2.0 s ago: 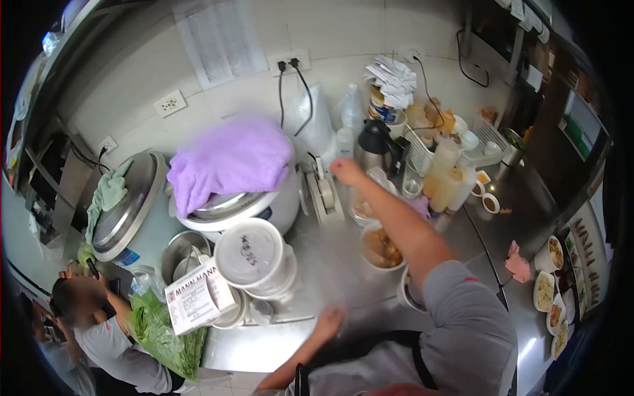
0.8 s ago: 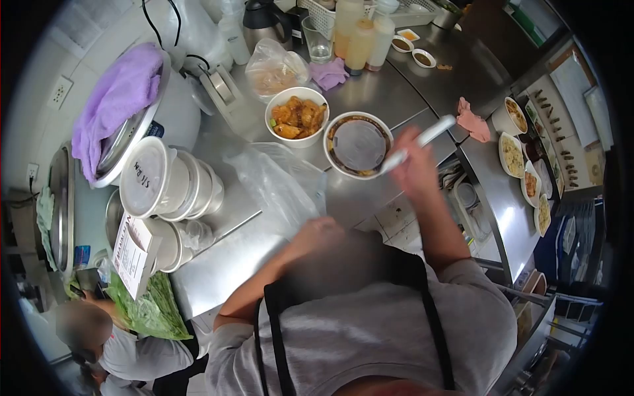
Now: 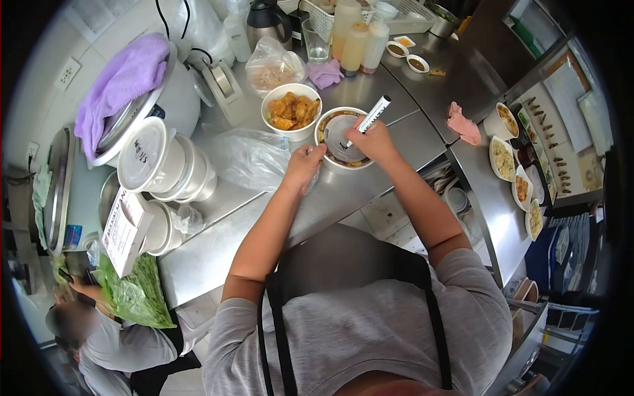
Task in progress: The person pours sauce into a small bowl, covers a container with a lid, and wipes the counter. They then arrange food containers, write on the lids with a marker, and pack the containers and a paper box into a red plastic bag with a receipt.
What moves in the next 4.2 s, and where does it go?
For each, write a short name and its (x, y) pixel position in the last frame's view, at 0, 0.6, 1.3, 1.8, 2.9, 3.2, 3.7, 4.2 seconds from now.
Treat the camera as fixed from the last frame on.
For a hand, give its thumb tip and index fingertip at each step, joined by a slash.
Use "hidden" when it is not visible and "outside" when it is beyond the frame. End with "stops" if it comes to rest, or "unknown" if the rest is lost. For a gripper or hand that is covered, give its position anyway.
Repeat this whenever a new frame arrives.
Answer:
white marker pen: (369, 120) (378, 115) (377, 113) (365, 118) (217, 48) (211, 59) stops
clear plastic bag: (253, 160) (253, 160) (253, 160) (247, 157) (231, 146) (231, 156) (242, 185) (261, 204)
left hand: (325, 145)/(323, 154) (324, 145)/(323, 154) (325, 144)/(321, 154) (326, 157)/(315, 157) (277, 183)/(263, 169) (279, 184)/(265, 165) (232, 200)/(232, 194) (258, 241)/(256, 231)
right hand: (346, 132)/(353, 134) (355, 128)/(360, 130) (360, 126)/(365, 128) (333, 127)/(340, 131) (205, 48)/(219, 44) (215, 114)/(202, 109) (256, 215)/(249, 216) (287, 230)/(268, 206)

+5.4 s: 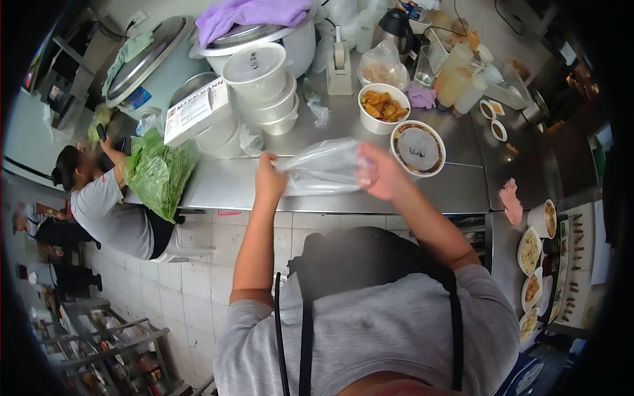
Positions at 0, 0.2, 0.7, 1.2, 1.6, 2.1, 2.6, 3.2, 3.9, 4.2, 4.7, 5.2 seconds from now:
clear plastic bag: (322, 167) (314, 157) (327, 143) (329, 143) (332, 156) (336, 161) (354, 158) (358, 161) (315, 143) (329, 115) (342, 125) (335, 108)
lidded paper tub of dark saucy food: (417, 148) (417, 148) (417, 148) (417, 148) (417, 148) (417, 148) (418, 149) (426, 130) (342, 145) stops
left hand: (286, 173)/(278, 159) (275, 152)/(268, 139) (322, 145)/(320, 135) (317, 167)/(320, 137) (304, 171)/(319, 159) (313, 171)/(319, 156) (336, 167)/(341, 153) (338, 148)/(336, 143) (327, 134)/(328, 133) (325, 109)/(324, 112) (320, 128)/(319, 122) (260, 66)/(264, 56)
right hand: (362, 153)/(356, 156) (342, 169)/(346, 158) (336, 186)/(345, 167) (344, 154)/(340, 145) (357, 163)/(352, 156) (361, 174)/(358, 170) (425, 169)/(425, 161) (438, 157)/(441, 137) (362, 164)/(363, 143) (361, 163)/(361, 148) (367, 121)/(370, 119) (449, 75)/(443, 80)

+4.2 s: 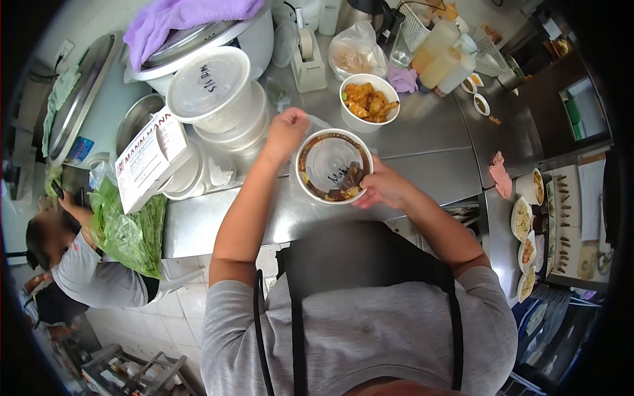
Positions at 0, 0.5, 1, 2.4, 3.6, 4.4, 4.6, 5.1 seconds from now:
clear plastic bag: (312, 127) (332, 142) (344, 155) (339, 162) (553, 171) (317, 172) (322, 180) (337, 179)
lidded paper tub of dark saucy food: (334, 166) (338, 164) (338, 164) (338, 164) (551, 187) (336, 172) stops
left hand: (306, 121)/(306, 124) (311, 153)/(308, 146) (229, 111)/(231, 88) (348, 156)/(348, 143) unknown
right hand: (364, 185)/(357, 161) (361, 130)/(363, 126) (478, 90)/(465, 91) (350, 140)/(342, 134) (540, 22)/(533, 13) (308, 172)/(307, 186) (339, 181)/(338, 179) (357, 146)/(354, 154)

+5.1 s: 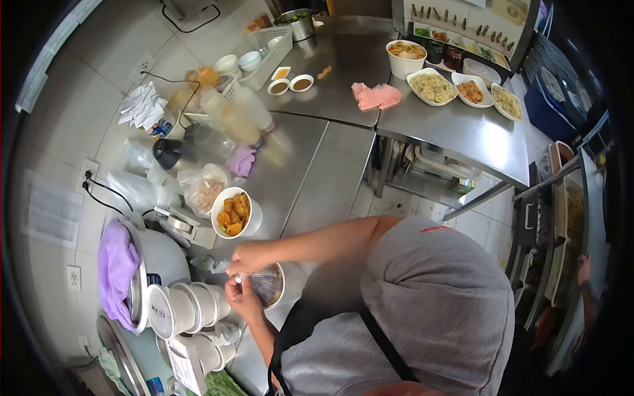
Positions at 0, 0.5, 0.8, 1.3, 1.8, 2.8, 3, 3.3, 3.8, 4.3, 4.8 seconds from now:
clear plastic bag: (261, 284) (264, 281) (265, 282) (264, 285) (268, 286) (242, 274) stops
red carrier bag: hidden hidden hidden hidden hidden hidden hidden hidden hidden (75, 212) (81, 286)
left hand: (247, 278)/(242, 276) (243, 277)/(239, 277) (241, 273)/(241, 278) (245, 277)/(241, 276) (250, 281)/(244, 283) (217, 310)/(208, 310) (174, 355)/(167, 355) (64, 347)/(56, 343) unknown
right hand: (232, 270)/(242, 271) (247, 277)/(244, 272) (245, 277)/(244, 271) (246, 274)/(244, 271) (239, 275)/(239, 276) (21, 197)/(21, 190) unknown

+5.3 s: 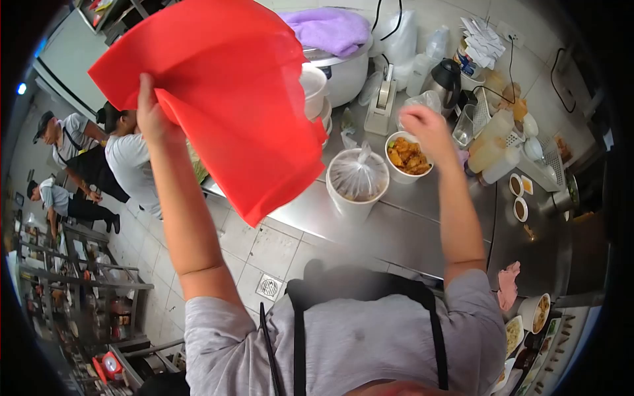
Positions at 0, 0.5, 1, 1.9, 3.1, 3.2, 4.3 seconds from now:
red carrier bag: (228, 99) (242, 224) (225, 228) (188, 230) (221, 224) (227, 234) (244, 216)
left hand: (142, 78)/(160, 62) (195, 219)/(180, 220) (189, 232)/(193, 232) (191, 240)/(138, 223) (166, 258)/(169, 251) (170, 260)/(178, 249) (154, 248)/(168, 230)
right hand: (403, 120)/(403, 111) (265, 206)/(264, 205) (239, 200)/(240, 198) (190, 194)/(197, 184) (267, 243)/(263, 235) (255, 193)/(253, 194) (331, 143)/(340, 133)

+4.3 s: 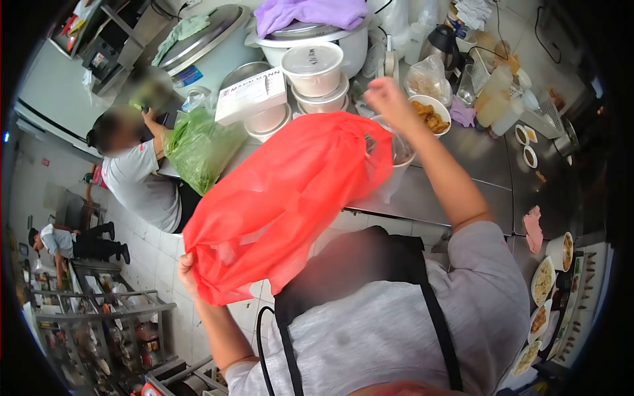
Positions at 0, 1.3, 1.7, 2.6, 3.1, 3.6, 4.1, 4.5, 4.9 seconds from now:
red carrier bag: (287, 198) (293, 181) (324, 152) (330, 165) (366, 170) (325, 165) (328, 148) (348, 156) (347, 159)
white lidded tub with handwritten label: (312, 64) (312, 64) (312, 64) (309, 66) (317, 148) (331, 157) (317, 159) (328, 155) (328, 155)
second white lidded tub with handwritten label: (320, 98) (320, 98) (320, 98) (320, 98) (320, 98) (320, 98) (320, 98) (320, 98) (329, 60)
left hand: (188, 256)/(201, 233) (259, 120)/(271, 119) (275, 75)/(287, 75) (262, 158)/(279, 150) (264, 148)/(280, 141) (268, 166)/(280, 159) (267, 144)/(276, 139) (296, 161)/(304, 154) (296, 154)/(306, 151)
right hand: (365, 108)/(369, 99) (294, 177)/(294, 172) (324, 194)/(327, 190) (330, 64)/(334, 62) (352, 135)/(335, 120) (360, 141)/(345, 136) (328, 148)/(323, 144) (349, 76)/(351, 79) (364, 62)/(355, 58)

